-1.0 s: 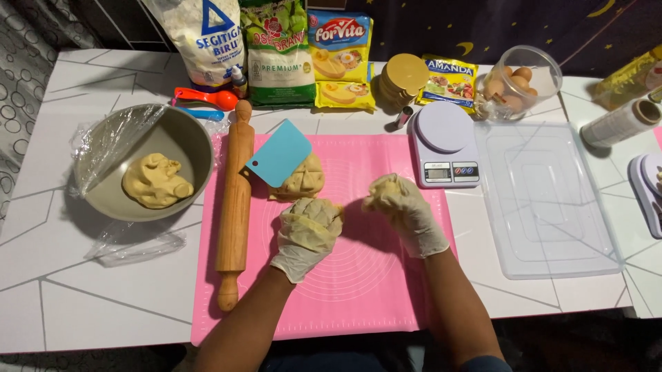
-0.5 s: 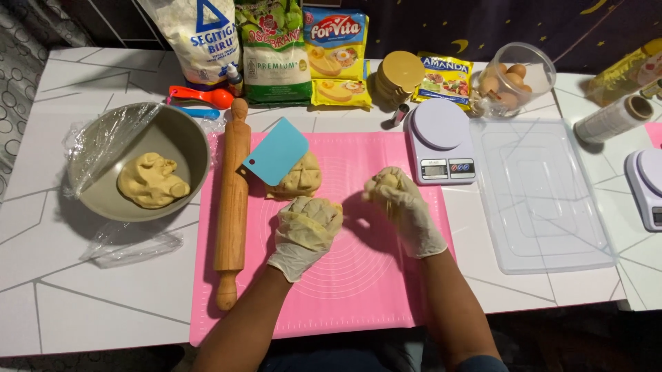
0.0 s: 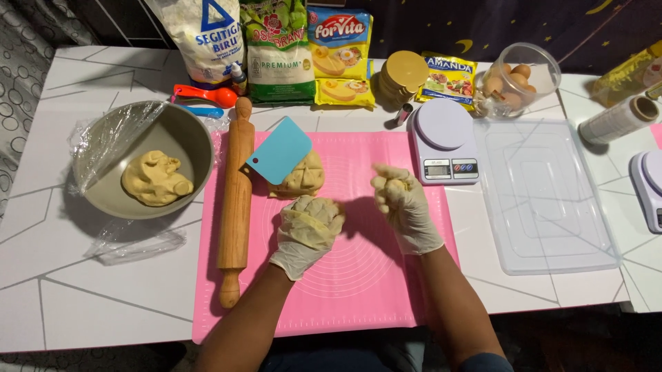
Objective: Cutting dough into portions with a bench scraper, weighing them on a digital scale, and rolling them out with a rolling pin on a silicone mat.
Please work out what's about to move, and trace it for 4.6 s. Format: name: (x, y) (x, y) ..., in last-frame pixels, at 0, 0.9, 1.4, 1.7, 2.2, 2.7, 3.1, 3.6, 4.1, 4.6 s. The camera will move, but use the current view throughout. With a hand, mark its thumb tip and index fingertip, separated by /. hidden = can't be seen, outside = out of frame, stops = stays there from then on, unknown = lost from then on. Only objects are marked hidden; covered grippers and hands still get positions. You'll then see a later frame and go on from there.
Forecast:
right hand: (382, 188)/(384, 169) (391, 180)/(393, 185) (393, 184)/(398, 188) (389, 189)/(386, 164) (388, 190)/(398, 200) (383, 197)/(392, 187) (384, 192)/(377, 158) (386, 194)/(378, 176) (391, 205)/(395, 188) (394, 191)/(383, 174)

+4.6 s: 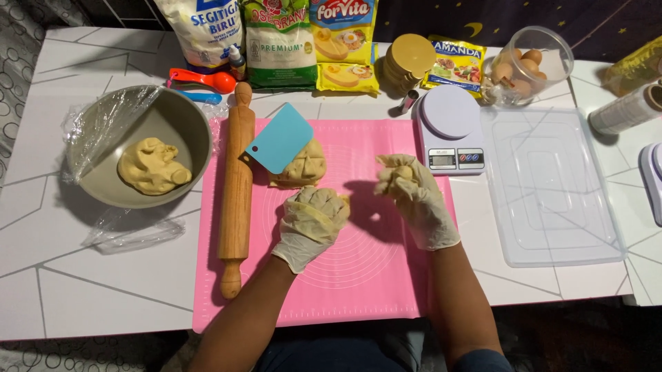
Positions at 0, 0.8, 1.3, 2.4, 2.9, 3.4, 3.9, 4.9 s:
small piece of dough: (398, 176) (396, 176) (382, 182) (392, 189) (387, 192) (398, 193) (386, 188) (354, 205)
left hand: (339, 214)/(338, 216) (341, 212)/(335, 216) (340, 213)/(337, 213) (344, 212)/(336, 218) (338, 211)/(338, 217) (335, 207)/(327, 217) (338, 213)/(332, 216) (359, 194)/(361, 197)
right hand: (400, 181)/(388, 163) (395, 183)/(391, 139) (376, 201)/(376, 150) (391, 165)/(380, 193) (383, 172)/(382, 199) (379, 182)/(392, 206) (373, 198)/(373, 171) (342, 212)/(343, 178)

